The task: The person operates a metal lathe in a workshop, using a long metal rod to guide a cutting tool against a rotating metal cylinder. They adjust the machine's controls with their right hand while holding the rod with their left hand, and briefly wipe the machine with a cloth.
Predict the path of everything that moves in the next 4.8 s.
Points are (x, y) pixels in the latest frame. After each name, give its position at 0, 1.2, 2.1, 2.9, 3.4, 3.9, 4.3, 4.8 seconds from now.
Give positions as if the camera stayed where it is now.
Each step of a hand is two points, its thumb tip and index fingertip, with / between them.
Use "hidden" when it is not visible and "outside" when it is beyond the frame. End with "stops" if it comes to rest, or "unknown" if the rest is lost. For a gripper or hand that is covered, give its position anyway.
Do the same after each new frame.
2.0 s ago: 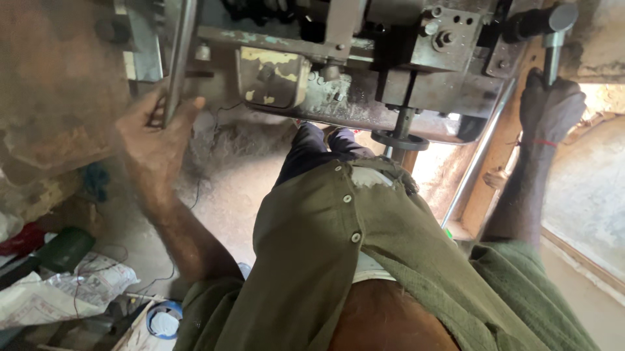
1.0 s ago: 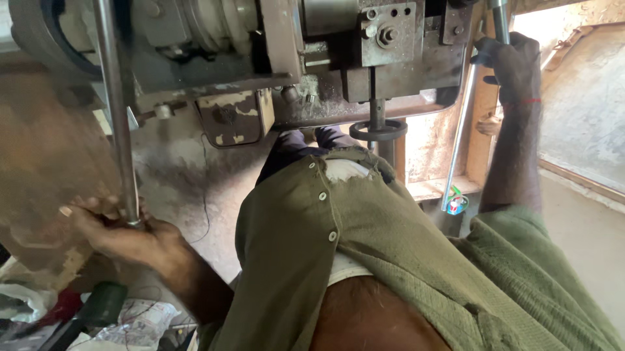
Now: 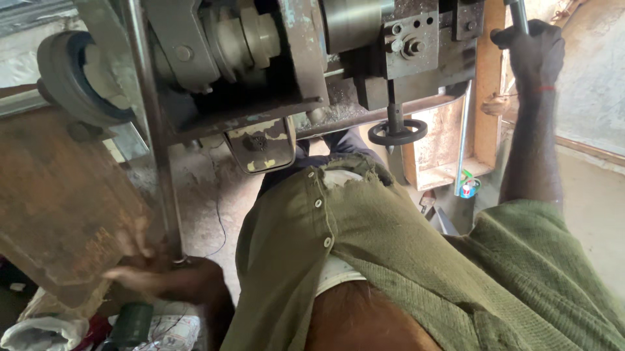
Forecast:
long steel lever rod: (154, 122) (111, 138) (72, 130) (60, 125) (57, 128) (61, 132) stops
dark tapered lever handle: (520, 23) (482, 95) stops
black lathe handwheel: (396, 132) (383, 142) (366, 137) (364, 137) (364, 140) (361, 137) (363, 139) (365, 142)
left hand: (128, 271)/(107, 254) (49, 297)/(48, 270) (23, 296)/(33, 278) (9, 293)/(14, 277) outside/(20, 284) (3, 293)/(28, 283) (4, 293)/(33, 288) (7, 293)/(28, 288)
right hand: (502, 35)/(509, 33) (366, 146)/(369, 137) (382, 159)/(376, 156) (365, 162)/(363, 170) (351, 157)/(345, 158) (412, 137)/(384, 156) (414, 133)/(391, 159) (417, 130)/(396, 155)

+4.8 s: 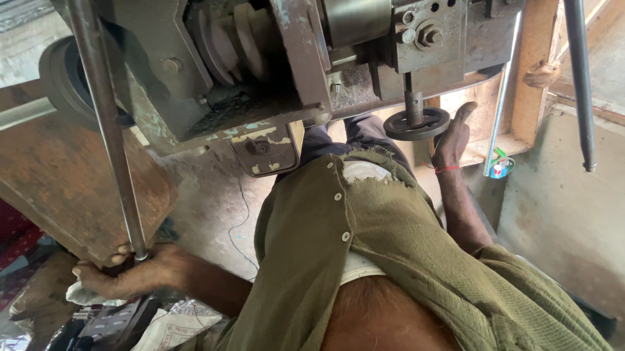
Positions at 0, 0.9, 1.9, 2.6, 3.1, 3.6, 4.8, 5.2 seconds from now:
left hand: (81, 272)/(98, 266) (78, 267)/(89, 258) (80, 273)/(90, 258) (75, 267)/(96, 259) (78, 267)/(96, 260) (77, 269)/(90, 253) (72, 269)/(89, 258) (76, 268)/(93, 258)
right hand: (475, 105)/(447, 134) (417, 131)/(402, 135) (393, 143)/(389, 136) (472, 105)/(430, 116) (474, 101)/(432, 112) (398, 126)/(395, 125) (420, 131)/(410, 140) (474, 103)/(430, 119)

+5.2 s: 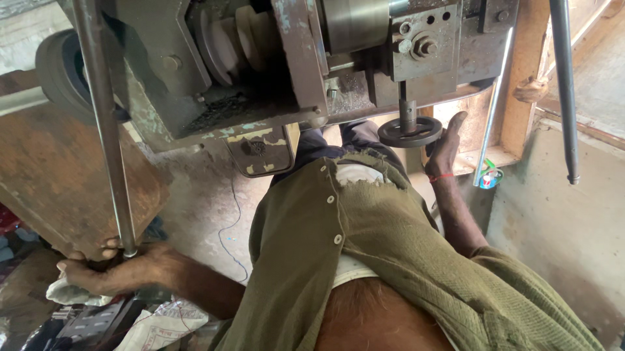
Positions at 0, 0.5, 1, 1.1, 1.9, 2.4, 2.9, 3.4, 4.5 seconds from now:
left hand: (66, 267)/(83, 258) (64, 267)/(82, 257) (62, 271)/(84, 257) (64, 273)/(82, 256) (60, 273)/(79, 260) (64, 275)/(76, 258) (67, 271)/(83, 255) (83, 281)/(88, 260) (64, 274)/(81, 261)
right hand: (467, 115)/(424, 128) (445, 119)/(418, 132) (417, 152)/(407, 147) (398, 154)/(392, 148) (396, 140)/(392, 135) (464, 113)/(421, 124) (394, 143)/(385, 150) (388, 143)/(385, 134) (465, 117)/(422, 123)

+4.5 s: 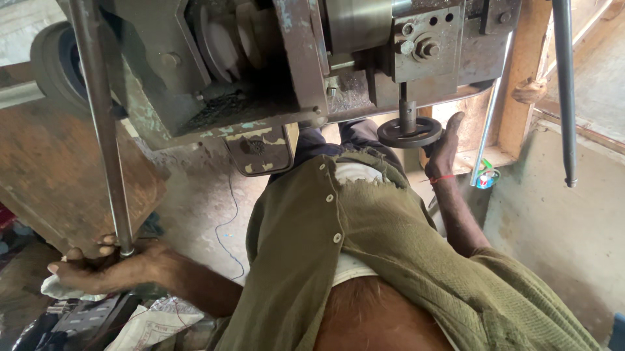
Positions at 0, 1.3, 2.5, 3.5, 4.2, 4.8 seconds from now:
long steel lever rod: (103, 119) (116, 121) (105, 121) stops
left hand: (58, 270)/(75, 257) (93, 272)/(90, 254) (58, 271)/(78, 256) (75, 275)/(86, 255) (60, 270)/(75, 252) (64, 274)/(81, 256)
right hand: (463, 117)/(420, 122) (403, 138)/(397, 133) (464, 115)/(424, 127) (390, 139)/(383, 133) (396, 142)/(395, 139) (466, 116)/(423, 123)

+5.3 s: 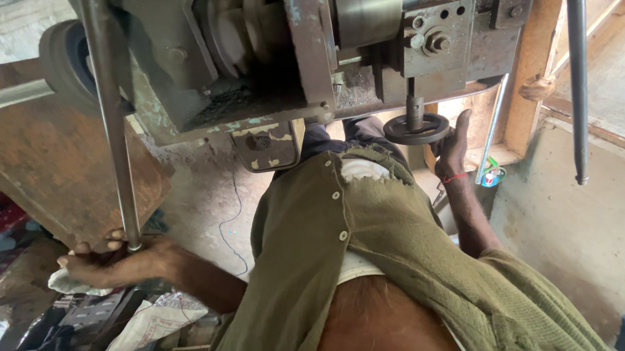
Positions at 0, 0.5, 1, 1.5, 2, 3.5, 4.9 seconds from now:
left hand: (67, 269)/(78, 252) (65, 262)/(80, 243) (76, 275)/(88, 250) (67, 268)/(75, 252) (61, 265)/(79, 250) (76, 268)/(89, 246) (63, 265)/(67, 244)
right hand: (469, 114)/(425, 121) (392, 137)/(391, 135) (402, 147)/(389, 132) (424, 137)/(418, 133) (468, 118)/(426, 120) (410, 135)/(401, 133) (452, 121)/(422, 124)

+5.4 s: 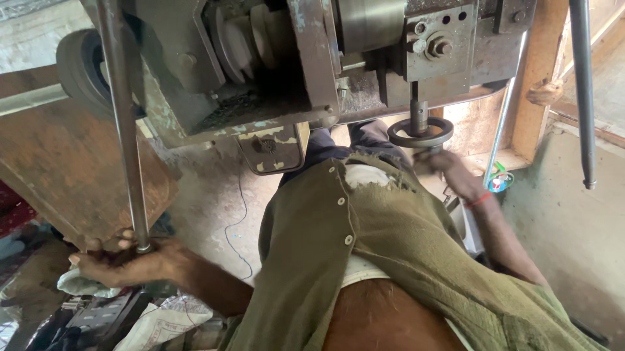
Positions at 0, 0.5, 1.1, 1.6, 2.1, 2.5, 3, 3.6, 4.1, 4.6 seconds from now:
left hand: (78, 260)/(93, 245) (77, 270)/(86, 251) (73, 262)/(97, 253) (75, 266)/(101, 255) (73, 262)/(81, 241) (91, 268)/(104, 246) (73, 262)/(88, 244) (77, 264)/(95, 250) (81, 265)/(94, 245) (86, 267)/(94, 246)
right hand: (421, 157)/(413, 150) (395, 145)/(393, 133) (466, 123)/(434, 131) (474, 113)/(433, 122) (407, 131)/(403, 127) (405, 136)/(401, 132) (428, 141)/(421, 134) (475, 115)/(430, 123) (412, 143)/(404, 151) (394, 154)/(392, 148)

